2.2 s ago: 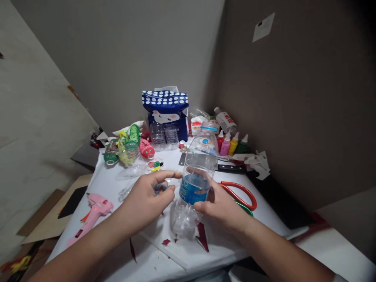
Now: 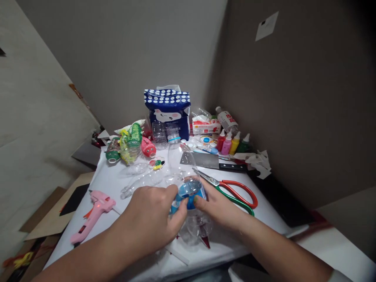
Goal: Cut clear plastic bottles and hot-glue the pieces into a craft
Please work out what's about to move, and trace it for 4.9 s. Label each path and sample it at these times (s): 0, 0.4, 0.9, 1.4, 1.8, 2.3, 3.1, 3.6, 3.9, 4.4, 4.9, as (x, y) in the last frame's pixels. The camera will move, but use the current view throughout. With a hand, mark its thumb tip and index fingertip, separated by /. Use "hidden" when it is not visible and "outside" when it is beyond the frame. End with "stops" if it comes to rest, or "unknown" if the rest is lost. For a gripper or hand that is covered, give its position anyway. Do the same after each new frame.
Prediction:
clear plastic bottle with blue neck ring: (188, 190) (187, 193) (190, 188) (200, 180) (208, 178) (211, 184) (206, 180) (203, 178) (198, 191) (219, 184) (236, 165)
blue bottle label: (187, 199) (188, 202) (190, 197) (196, 185) (174, 199) (176, 203) (178, 206) (178, 195) (185, 193) (186, 185) (185, 178)
left hand: (184, 199)/(174, 206) (178, 208)/(172, 221) (188, 204)/(177, 219) (191, 202)/(180, 214) (188, 186)/(187, 200) (194, 185)/(187, 202) (198, 186)/(186, 206) (193, 191)/(177, 202) (190, 197)/(175, 205) (181, 187)/(177, 195) (184, 175)/(185, 182)
right hand: (192, 196)/(183, 181) (189, 197)/(182, 186) (196, 187)/(187, 184) (204, 174)/(200, 169) (201, 195)/(204, 162) (195, 196)/(201, 163) (194, 193)/(207, 164) (189, 199)/(200, 172) (201, 183)/(194, 176) (236, 166)/(200, 171) (253, 156)/(226, 154)

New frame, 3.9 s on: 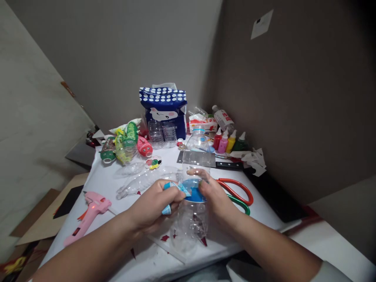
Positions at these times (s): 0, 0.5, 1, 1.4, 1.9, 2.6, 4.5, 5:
clear plastic bottle with blue neck ring: (194, 190) (215, 182) (231, 163) (192, 193) (193, 192) (186, 192) (175, 182) (193, 215)
blue bottle label: (181, 193) (182, 184) (181, 178) (195, 199) (199, 195) (208, 195) hidden hidden
left hand: (186, 196)/(171, 205) (177, 187)/(173, 195) (180, 174)/(182, 181) (184, 176)/(179, 189) (202, 202)/(199, 191) (201, 201)/(194, 194) (186, 187)/(182, 167) (189, 245)/(191, 193)
right hand: (196, 182)/(190, 175) (232, 164)/(196, 169) (248, 154)/(222, 153) (200, 189)/(184, 175) (209, 172)/(192, 186) (219, 176)/(214, 194) unknown

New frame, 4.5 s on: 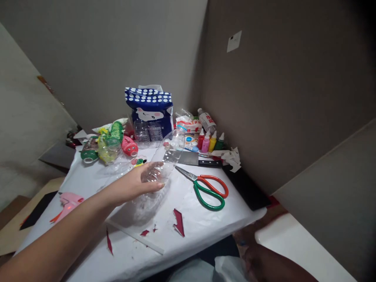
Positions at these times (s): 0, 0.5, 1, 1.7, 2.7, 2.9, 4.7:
clear plastic bottle with blue neck ring: (156, 179) (169, 206) (157, 219) (134, 232) (127, 243) (128, 239) (153, 218)
cleaver with black handle: (190, 159) (190, 159) (190, 159) (188, 160) (192, 176) (193, 170) hidden
scissors with red and green handles: (204, 187) (204, 187) (204, 187) (204, 187) (204, 187) (207, 177) (199, 165)
left hand: (164, 182)/(164, 164) (163, 233)/(170, 188) (185, 215)/(177, 188) (161, 222)/(155, 207) (155, 234)/(152, 204) (156, 231)/(152, 200) (186, 206)/(170, 191)

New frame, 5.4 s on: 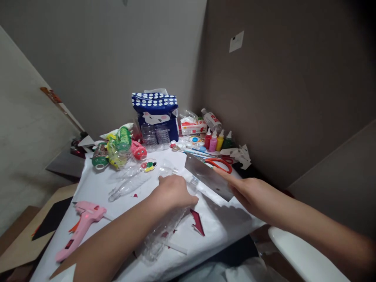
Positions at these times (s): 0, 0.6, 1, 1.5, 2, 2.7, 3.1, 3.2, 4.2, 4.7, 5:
cleaver with black handle: (211, 179) (210, 176) (208, 172) (200, 166) (210, 174) (199, 169) (200, 168) (187, 162) (204, 172) (188, 163) (211, 179)
right hand: (239, 194)/(214, 170) (233, 184)/(212, 164) (228, 182)/(211, 162) (216, 170)/(199, 157) (229, 181)/(211, 164) (216, 176)/(201, 159) (215, 171)/(201, 158) (201, 166)/(187, 154) (219, 179)/(203, 162) (202, 167)/(190, 153) (229, 187)/(212, 167)

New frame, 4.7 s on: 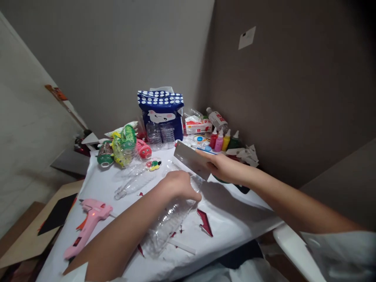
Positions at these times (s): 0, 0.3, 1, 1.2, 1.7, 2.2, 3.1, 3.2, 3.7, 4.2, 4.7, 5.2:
cleaver with black handle: (195, 161) (219, 178) (221, 180) (207, 171) (216, 178) (196, 166) (217, 176) (200, 165) (218, 177) (209, 171) (189, 161) (194, 162)
right hand: (210, 166)/(196, 151) (239, 186)/(220, 166) (242, 191)/(222, 169) (226, 177)/(207, 160) (236, 187)/(217, 165) (215, 173)/(198, 157) (236, 180)/(216, 162) (222, 173)/(204, 157) (239, 185)/(217, 165) (228, 182)/(208, 160) (207, 171)/(190, 153) (210, 168)/(194, 154)

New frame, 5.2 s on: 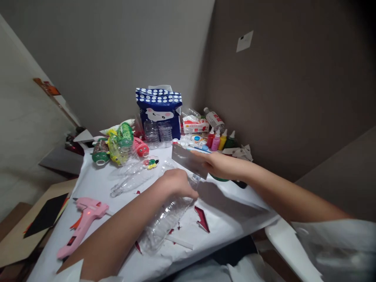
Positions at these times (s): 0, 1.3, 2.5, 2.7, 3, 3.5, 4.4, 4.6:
cleaver with black handle: (192, 161) (190, 160) (193, 165) (189, 161) (214, 174) (209, 171) (204, 169) (191, 163)
right hand: (208, 167)/(192, 152) (206, 166)/(191, 152) (215, 176)/(194, 158) (207, 171)/(190, 154) (232, 181)/(213, 163) (227, 180)/(208, 161) (222, 176)/(203, 159) (206, 169)/(189, 153)

